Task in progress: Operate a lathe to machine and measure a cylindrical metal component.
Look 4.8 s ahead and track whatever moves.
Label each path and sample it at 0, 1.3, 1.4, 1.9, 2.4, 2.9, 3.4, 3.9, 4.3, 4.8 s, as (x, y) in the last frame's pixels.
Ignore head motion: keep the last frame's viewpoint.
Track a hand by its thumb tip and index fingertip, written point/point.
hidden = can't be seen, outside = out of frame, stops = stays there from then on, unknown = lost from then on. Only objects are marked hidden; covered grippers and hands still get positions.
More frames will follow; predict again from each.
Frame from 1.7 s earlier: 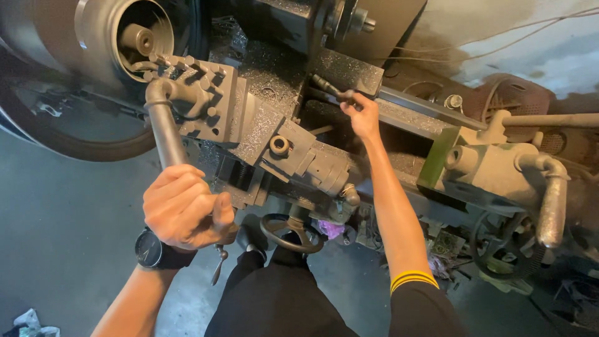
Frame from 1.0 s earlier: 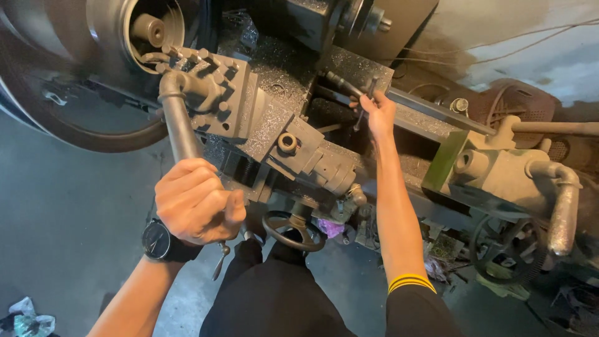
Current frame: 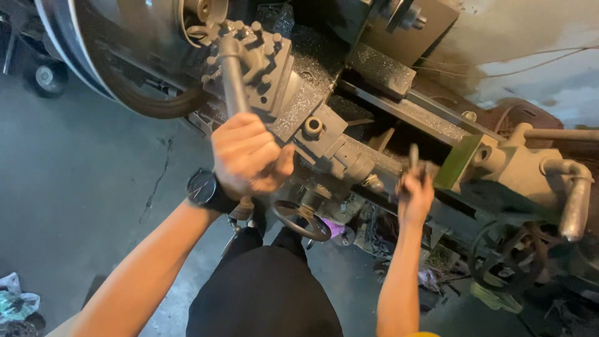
T-handle socket wrench: (414, 170) hidden hidden hidden hidden hidden (317, 162) stops
lathe carriage handwheel: (301, 220) (305, 212) (304, 213) (303, 210) (302, 207) stops
cross-slide ball crank with dial: (238, 217) (240, 204) (240, 204) (236, 207) (235, 204) (232, 204) stops
left hand: (288, 142)/(264, 163) (242, 221)/(243, 192) (241, 222)/(242, 192) (244, 224)/(241, 199) (247, 222)/(227, 192) (246, 219)/(222, 195) (231, 211)/(226, 200) (235, 212)/(225, 203) (235, 210)/(225, 203) (232, 211)/(218, 207)
right hand: (406, 178)/(410, 173) (318, 225)/(339, 234) (314, 217)/(337, 228) (311, 211)/(335, 224) (318, 212)/(332, 218) (319, 215)/(330, 219) (319, 215)/(332, 219) (321, 215)/(329, 217) (322, 215)/(332, 215) (322, 216)/(323, 216)

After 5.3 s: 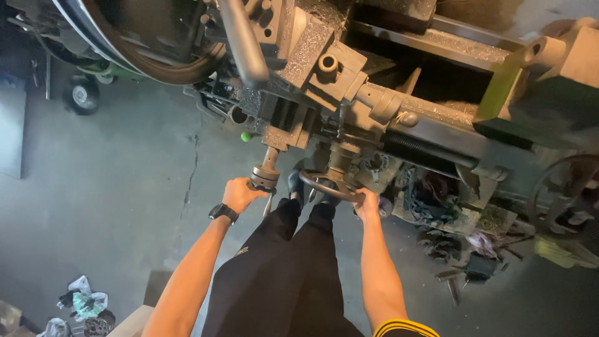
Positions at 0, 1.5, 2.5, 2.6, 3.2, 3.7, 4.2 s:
cross-slide ball crank with dial: (264, 183) (272, 188) (272, 188) (272, 188) (272, 188) (276, 186) (274, 183)
left hand: (266, 193)/(253, 189) (334, 180)/(334, 186) (344, 183)/(344, 190) (341, 181)/(339, 186) (328, 181)/(329, 189) (277, 195)/(266, 185) (277, 193)/(264, 189)
right hand: (359, 188)/(359, 188) (333, 193)/(355, 192) (337, 194)/(353, 191) (335, 192)/(353, 190) (349, 196)/(361, 191) (352, 181)/(374, 188) (356, 184)/(367, 184)

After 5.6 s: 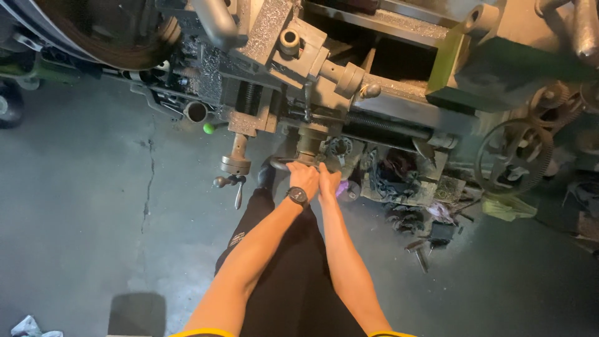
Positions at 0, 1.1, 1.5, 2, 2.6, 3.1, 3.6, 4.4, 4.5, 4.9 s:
left hand: (317, 178)/(306, 170) (234, 185)/(222, 184) (234, 184)/(219, 177) (305, 169)/(301, 180) (301, 157)/(303, 161) (293, 157)/(298, 161) (308, 162)/(311, 169) (298, 161)/(301, 165) (297, 160)/(299, 164) (292, 157)/(296, 162)
right hand: (323, 164)/(333, 167) (330, 167)/(325, 168) (320, 179)/(321, 174) (312, 174)/(324, 171) (304, 168)/(323, 164) (314, 174)/(325, 170) (306, 173)/(319, 170) (316, 174)/(328, 165) (321, 176)/(330, 165) (315, 174)/(328, 170)

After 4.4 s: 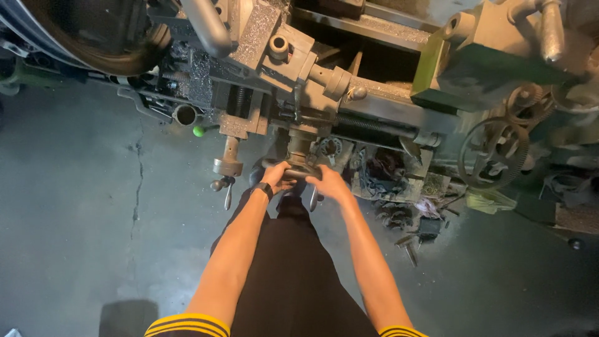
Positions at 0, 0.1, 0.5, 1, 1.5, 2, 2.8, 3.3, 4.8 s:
left hand: (289, 165)/(292, 169) (287, 164)/(290, 168) (282, 161)/(286, 166) (293, 162)/(281, 173) (282, 163)/(283, 166) (297, 166)/(270, 165) (297, 169)/(266, 168) (281, 167)/(269, 169) (285, 162)/(288, 166)
right hand: (306, 178)/(318, 168) (311, 179)/(320, 169) (305, 178)/(318, 173) (294, 172)/(310, 170) (307, 181)/(317, 176) (298, 174)/(309, 170) (293, 180)/(312, 173) (315, 182)/(322, 172) (298, 179)/(312, 181)

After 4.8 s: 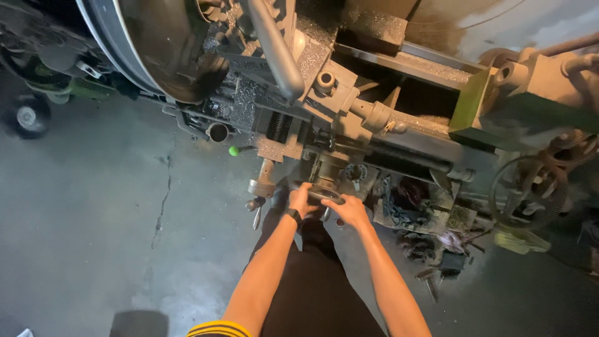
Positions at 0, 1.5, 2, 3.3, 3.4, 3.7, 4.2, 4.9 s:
left hand: (309, 184)/(311, 188) (323, 187)/(322, 193) (312, 185)/(315, 188) (279, 205)/(277, 197) (272, 202)/(268, 193) (267, 204)/(253, 187) stops
right hand: (322, 202)/(335, 205) (319, 198)/(337, 194) (326, 201)/(337, 197) (310, 195)/(330, 202) (309, 195)/(329, 200) (306, 194)/(329, 201) (304, 193)/(328, 200) (301, 193)/(324, 198)

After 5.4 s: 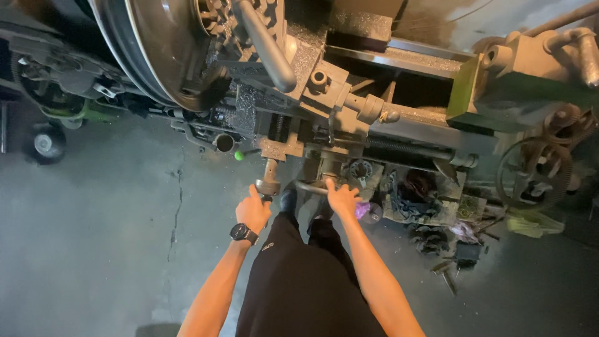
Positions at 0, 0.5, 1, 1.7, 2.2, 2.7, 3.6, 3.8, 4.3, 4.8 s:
left hand: (268, 203)/(250, 185) (267, 204)/(250, 185) (317, 199)/(310, 188) (339, 204)/(329, 193) (326, 201)/(312, 193) (338, 203)/(329, 192) (337, 202)/(322, 192) (325, 202)/(316, 192) (336, 205)/(326, 198) (331, 201)/(323, 187)
right hand: (325, 181)/(343, 189) (343, 190)/(345, 188) (345, 196)/(351, 191) (341, 193)/(346, 192) (346, 192)/(347, 193) (343, 191)/(347, 189) (338, 192)/(341, 190) (343, 197)/(344, 195) (341, 194)/(343, 195) (346, 195)/(346, 192)

